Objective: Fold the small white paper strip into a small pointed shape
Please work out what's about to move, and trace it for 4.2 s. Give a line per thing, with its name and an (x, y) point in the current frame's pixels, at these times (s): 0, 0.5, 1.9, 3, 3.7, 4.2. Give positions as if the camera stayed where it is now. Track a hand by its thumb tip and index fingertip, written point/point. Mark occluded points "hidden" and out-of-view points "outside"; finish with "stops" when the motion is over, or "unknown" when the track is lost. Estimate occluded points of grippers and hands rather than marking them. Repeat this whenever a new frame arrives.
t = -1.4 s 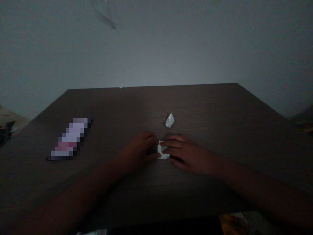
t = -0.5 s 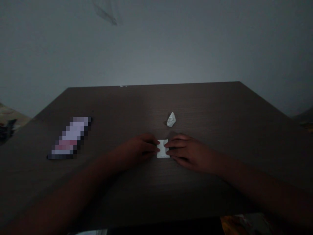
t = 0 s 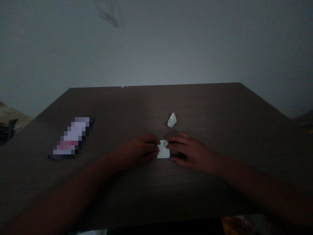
left hand: (155, 153)/(158, 156) (154, 153)/(158, 155) (159, 146)/(156, 143) (162, 145)/(156, 146) (156, 148)/(162, 149) (156, 157)/(162, 152)
right hand: (170, 158)/(163, 151) (171, 158)/(164, 154) (172, 156)/(167, 135) (170, 146)/(171, 142) (167, 150)/(167, 150) (167, 159)/(164, 148)

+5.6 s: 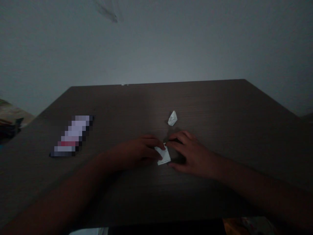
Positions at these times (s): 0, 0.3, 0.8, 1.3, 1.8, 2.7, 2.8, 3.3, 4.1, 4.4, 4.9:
left hand: (154, 158)/(161, 165) (158, 157)/(160, 164) (160, 160)/(163, 161) (160, 162)/(161, 161) (158, 161)/(160, 164) (162, 159)/(167, 151) (163, 158)/(167, 153) (164, 158)/(166, 155) (162, 163)/(166, 153) (160, 160)/(165, 154) (167, 152)/(160, 145)
right hand: (170, 163)/(163, 147) (170, 161)/(163, 150) (170, 157)/(163, 150) (170, 153)/(166, 155) (168, 156)/(166, 156) (168, 147)/(167, 149) (168, 147)/(167, 148) (170, 140)/(169, 144) (171, 161)/(166, 146) (170, 163)/(166, 146) (167, 154)/(165, 146)

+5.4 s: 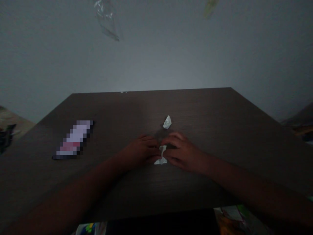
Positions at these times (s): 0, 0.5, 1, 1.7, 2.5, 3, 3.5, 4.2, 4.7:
small white paper strip: (161, 155) (163, 153) (165, 152) (164, 151) (164, 151) (164, 151) stops
left hand: (160, 156)/(159, 158) (153, 155)/(164, 158) (161, 161)/(164, 158) (161, 160)/(162, 156) (162, 158)/(161, 156) (162, 158)/(166, 153) (162, 158)/(165, 153) (158, 156)/(165, 152) (160, 155)/(164, 151)
right hand: (165, 155)/(164, 157) (171, 159)/(165, 160) (167, 154)/(167, 154) (167, 153)/(167, 154) (166, 152)/(167, 151) (165, 152)/(168, 151) (174, 148)/(175, 143) (166, 155)/(165, 149) (171, 148)/(172, 145)

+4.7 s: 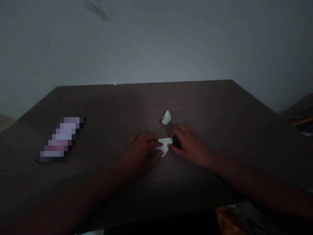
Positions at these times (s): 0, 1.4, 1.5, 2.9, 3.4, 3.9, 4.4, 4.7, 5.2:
left hand: (158, 152)/(163, 148) (157, 155)/(161, 150) (158, 156)/(161, 150) (158, 154)/(162, 145) (154, 150)/(158, 150) (153, 152)/(154, 155) (155, 147)/(157, 146) stops
right hand: (170, 144)/(171, 141) (170, 146)/(169, 148) (169, 146)/(168, 148) (170, 145)/(164, 145) (169, 152)/(162, 155) (170, 157)/(162, 159) (169, 158)/(164, 160) (171, 157)/(161, 159) (170, 158)/(161, 159)

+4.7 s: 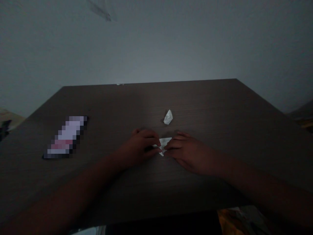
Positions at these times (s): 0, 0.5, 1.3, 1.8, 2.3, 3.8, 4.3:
left hand: (157, 149)/(159, 149) (158, 148)/(159, 147) (158, 152)/(158, 147) (159, 151)/(158, 145) (157, 150)/(158, 145) (158, 153)/(160, 154) (155, 158)/(160, 154)

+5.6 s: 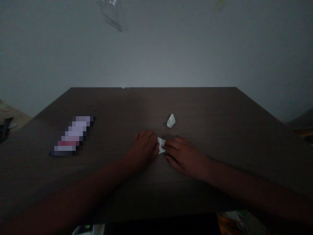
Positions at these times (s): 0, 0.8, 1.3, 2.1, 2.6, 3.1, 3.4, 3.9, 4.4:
small white paper strip: (161, 146) (163, 145) (163, 145) (158, 149) (165, 152) (167, 152) (164, 149) (166, 152) (166, 149)
left hand: (156, 145)/(157, 146) (153, 147)/(158, 144) (153, 147)/(159, 144) (156, 150)/(162, 141) (159, 153)/(167, 153) (157, 153)/(163, 154) (163, 163)/(163, 152) (160, 156)/(166, 149) (157, 149)/(166, 149)
right hand: (165, 157)/(161, 153) (169, 152)/(165, 146) (171, 148)/(170, 141) (167, 160)/(161, 155) (171, 154)/(170, 157) (165, 171)/(165, 161) (169, 159)/(164, 154) (168, 159)/(165, 154) (171, 146)/(170, 149)

